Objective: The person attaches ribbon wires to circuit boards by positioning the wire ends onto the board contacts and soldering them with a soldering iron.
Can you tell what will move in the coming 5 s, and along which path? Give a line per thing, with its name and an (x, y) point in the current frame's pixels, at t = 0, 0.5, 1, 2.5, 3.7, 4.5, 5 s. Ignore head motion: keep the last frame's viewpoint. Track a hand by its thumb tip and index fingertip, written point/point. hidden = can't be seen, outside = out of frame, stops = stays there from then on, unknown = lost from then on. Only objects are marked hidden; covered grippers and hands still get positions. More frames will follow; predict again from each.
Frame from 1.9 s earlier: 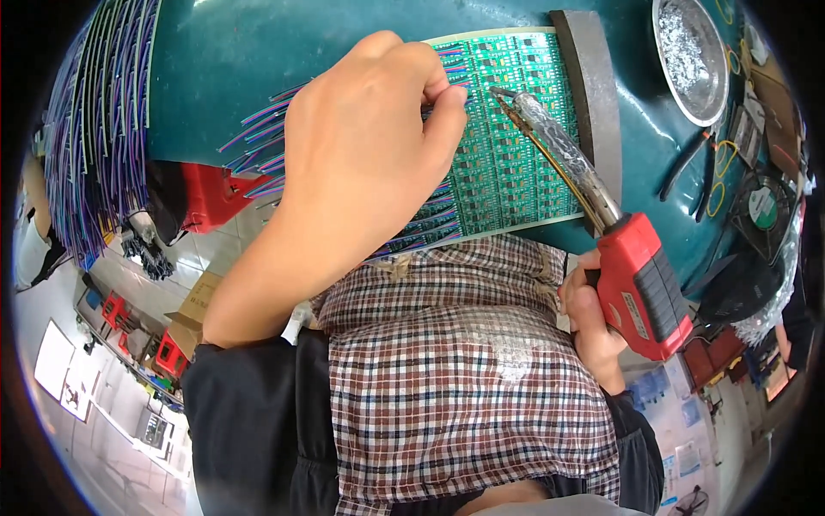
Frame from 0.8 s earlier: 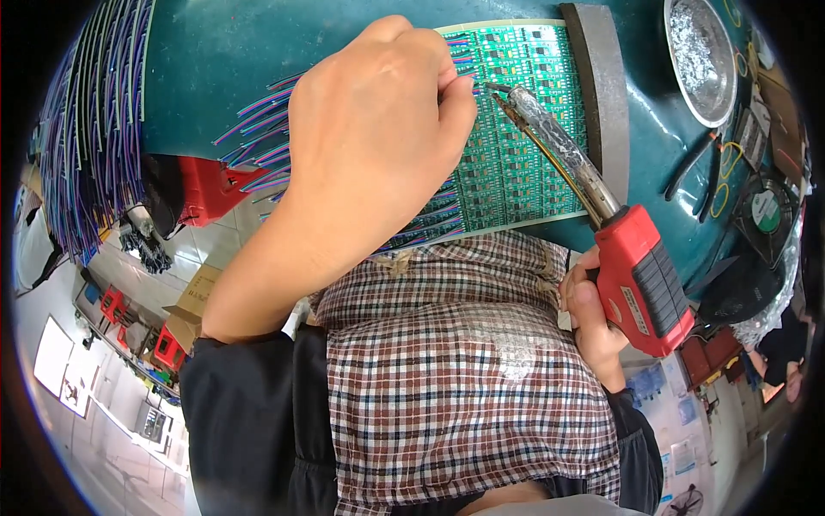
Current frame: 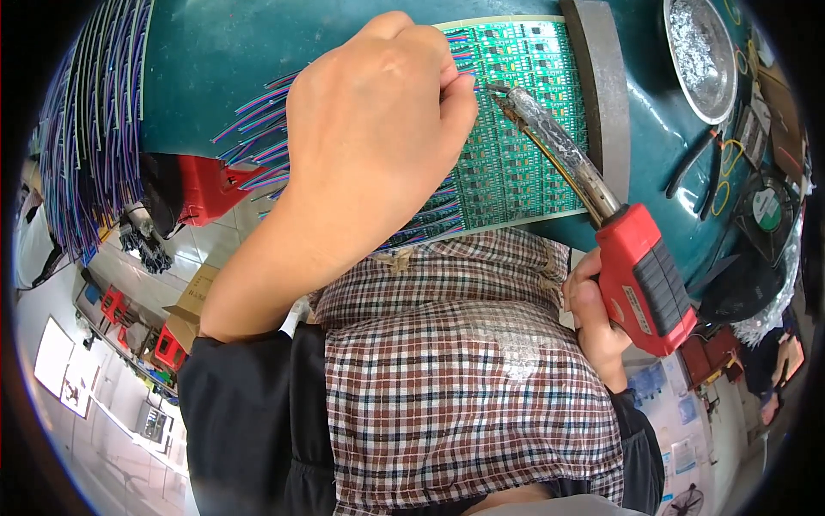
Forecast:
red soldering gun: (619, 231) (627, 232) (615, 233) (626, 233) (638, 236) (616, 232) (611, 228)
multicolored ribbon wire: (464, 72) (465, 74) (465, 75) (365, 120) hidden hidden hidden
multicolored ribbon wire: hidden hidden hidden hidden (431, 87) (440, 103) (443, 103)
left hand: (455, 79)/(425, 84) (455, 80)/(428, 87) (457, 82)/(427, 86) outside (442, 91)/(441, 82) (460, 91)/(429, 100) (457, 90)/(432, 102)

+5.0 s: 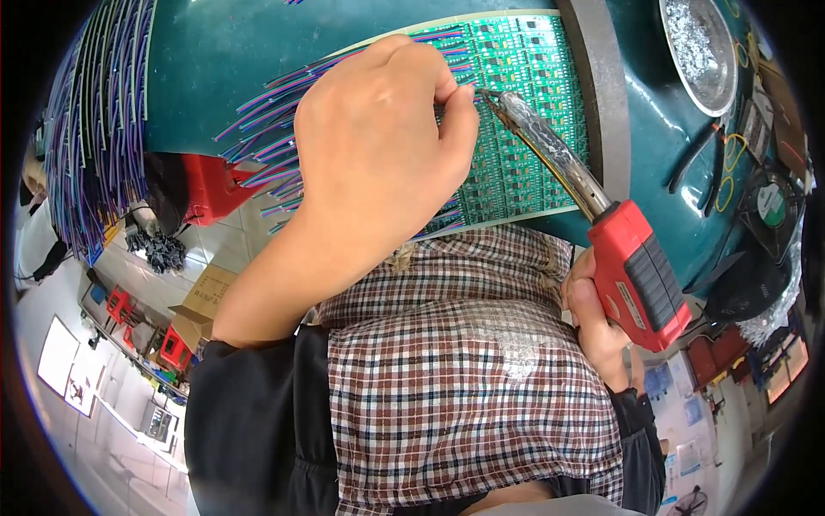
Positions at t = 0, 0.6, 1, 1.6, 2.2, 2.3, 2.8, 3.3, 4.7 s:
red soldering gun: (614, 226) (615, 231) (624, 238) (616, 234) (619, 237) (619, 237) (615, 236) (615, 236) (638, 239)
multicolored ribbon wire: (441, 101) (444, 103) (446, 105) (453, 103) (463, 92) (463, 92) (465, 90) (465, 90) (466, 102)
left hand: (455, 88)/(429, 100) (454, 89)/(429, 101) (456, 92)/(432, 101) (459, 93)/(436, 103) (460, 95)/(437, 102) (462, 96)/(435, 101) (462, 95)/(432, 91) (461, 96)/(432, 88) (441, 82)/(431, 76)
right hand: (569, 281)/(578, 270) (571, 284)/(582, 282) (575, 290)/(587, 285) (572, 285)/(583, 285) (573, 290)/(583, 276) (573, 291)/(583, 278) (572, 289)/(582, 285) (571, 288)/(582, 280) (581, 289)/(592, 265)

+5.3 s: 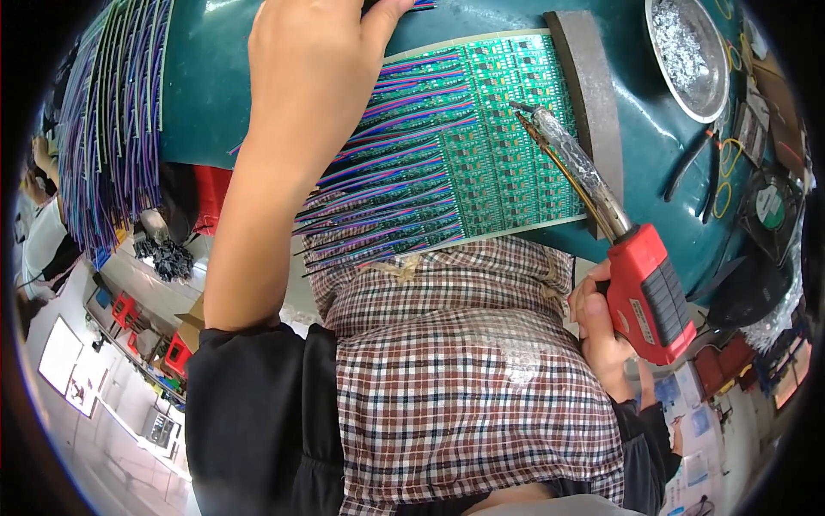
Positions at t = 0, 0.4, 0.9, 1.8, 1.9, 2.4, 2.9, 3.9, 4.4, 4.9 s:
red soldering gun: (630, 246) (629, 250) (618, 254) (617, 253) (612, 253) (612, 253) (615, 254) (611, 256) (617, 258) (610, 257)
multicolored ribbon wire: hidden (389, 68) (442, 136) (447, 134) (446, 134) (452, 135) (454, 135) (459, 130) (465, 124) (466, 123)
left hand: outside (433, 60)/(419, 49) (460, 127)/(437, 132) (455, 124)/(433, 133) (456, 125)/(434, 134) (458, 126)/(435, 132) stops
right hand: (577, 297)/(587, 271) (577, 299)/(588, 274) (570, 307)/(582, 277) (570, 303)/(577, 296) (569, 304)/(576, 294) (564, 306)/(574, 292) (569, 308)/(581, 287) (571, 308)/(579, 302) stops

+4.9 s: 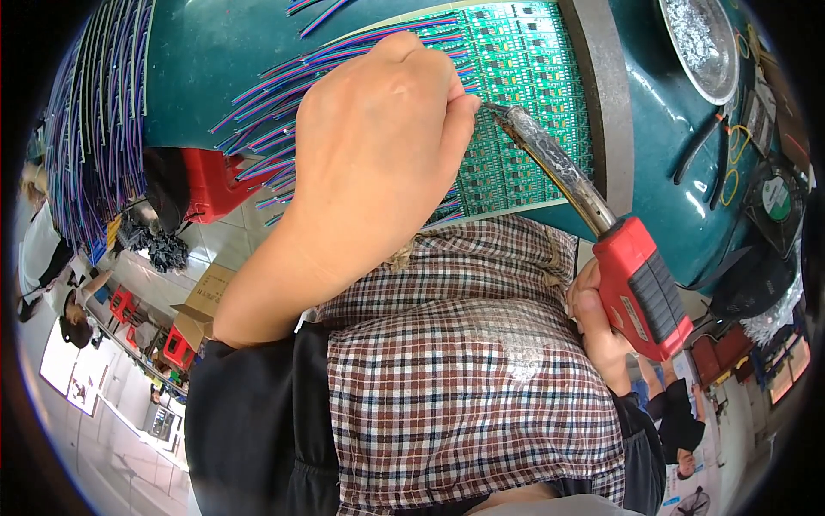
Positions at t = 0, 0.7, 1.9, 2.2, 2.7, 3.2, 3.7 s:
red soldering gun: (616, 240) (641, 244) (644, 241) (640, 247) (618, 241) stops
multicolored ribbon wire: (465, 92) (468, 91) (395, 122) hidden hidden hidden hidden
multicolored ribbon wire: hidden hidden hidden (435, 123) (442, 121) (442, 120) (453, 116)
left hand: (463, 100)/(435, 99) (465, 98)/(436, 101) outside (453, 114)/(438, 113) (454, 107)/(433, 116) stops
right hand: (572, 292)/(584, 289) (581, 292)/(596, 278) (584, 286)/(597, 278) (585, 291)/(598, 280) (571, 293)/(581, 277) (572, 289)/(581, 285) (571, 291)/(585, 286)

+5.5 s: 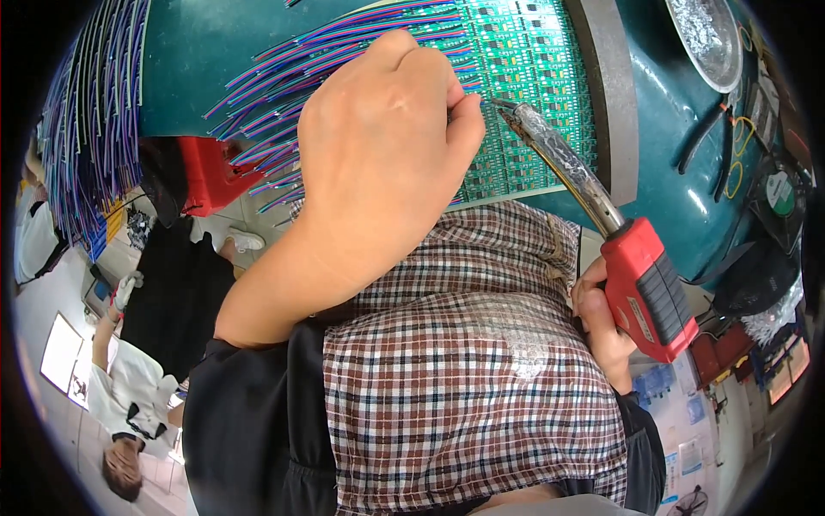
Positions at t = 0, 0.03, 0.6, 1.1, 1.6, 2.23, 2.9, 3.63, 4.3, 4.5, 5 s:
multicolored ribbon wire: (454, 106) (454, 106) (466, 95) (467, 93) (389, 124) hidden hidden hidden hidden hidden hidden
left hand: (461, 99)/(436, 102) (462, 99)/(437, 102) (460, 98)/(437, 106) (461, 102)/(437, 110) outside (457, 109)/(435, 107) (467, 110)/(439, 119) (460, 108)/(434, 113) stops

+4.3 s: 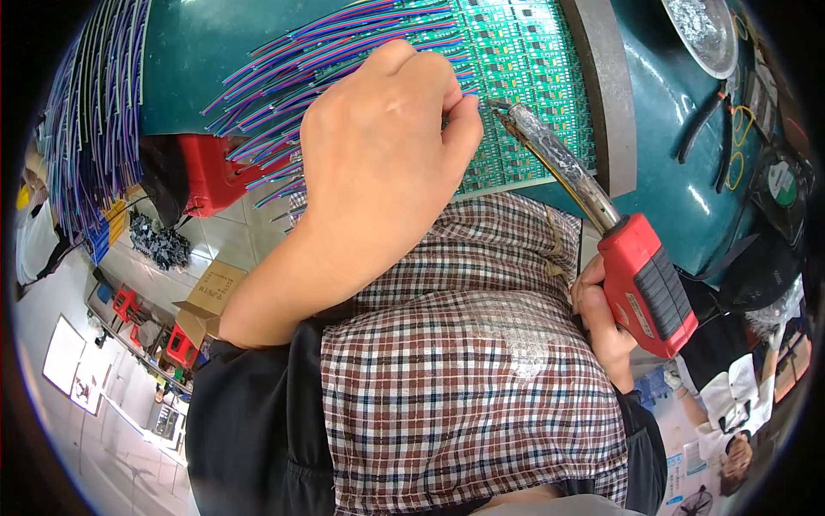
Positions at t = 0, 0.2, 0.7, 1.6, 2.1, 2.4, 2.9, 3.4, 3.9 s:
red soldering gun: (621, 237) (619, 239) (622, 241) (614, 244) (600, 198) (655, 190) (738, 189) (755, 213) (748, 211)
multicolored ribbon wire: (446, 114) (446, 115) (444, 115) (442, 116) (386, 103) (387, 89) (385, 77) (371, 74) (370, 83)
left hand: (457, 102)/(431, 108) (456, 102)/(430, 108) (458, 104)/(429, 108) (449, 113)/(424, 121) (420, 93)/(392, 102) (419, 82)/(389, 92) (424, 67)/(389, 74) (408, 68)/(380, 70) (406, 76)/(373, 81)
right hand: (579, 288)/(588, 278) (575, 289)/(584, 286) (579, 292)/(587, 284) (567, 295)/(576, 283) (570, 254)/(592, 252) (616, 240)/(633, 241) (708, 221)/(697, 208) (732, 229)/(715, 229) (725, 226)/(717, 212)

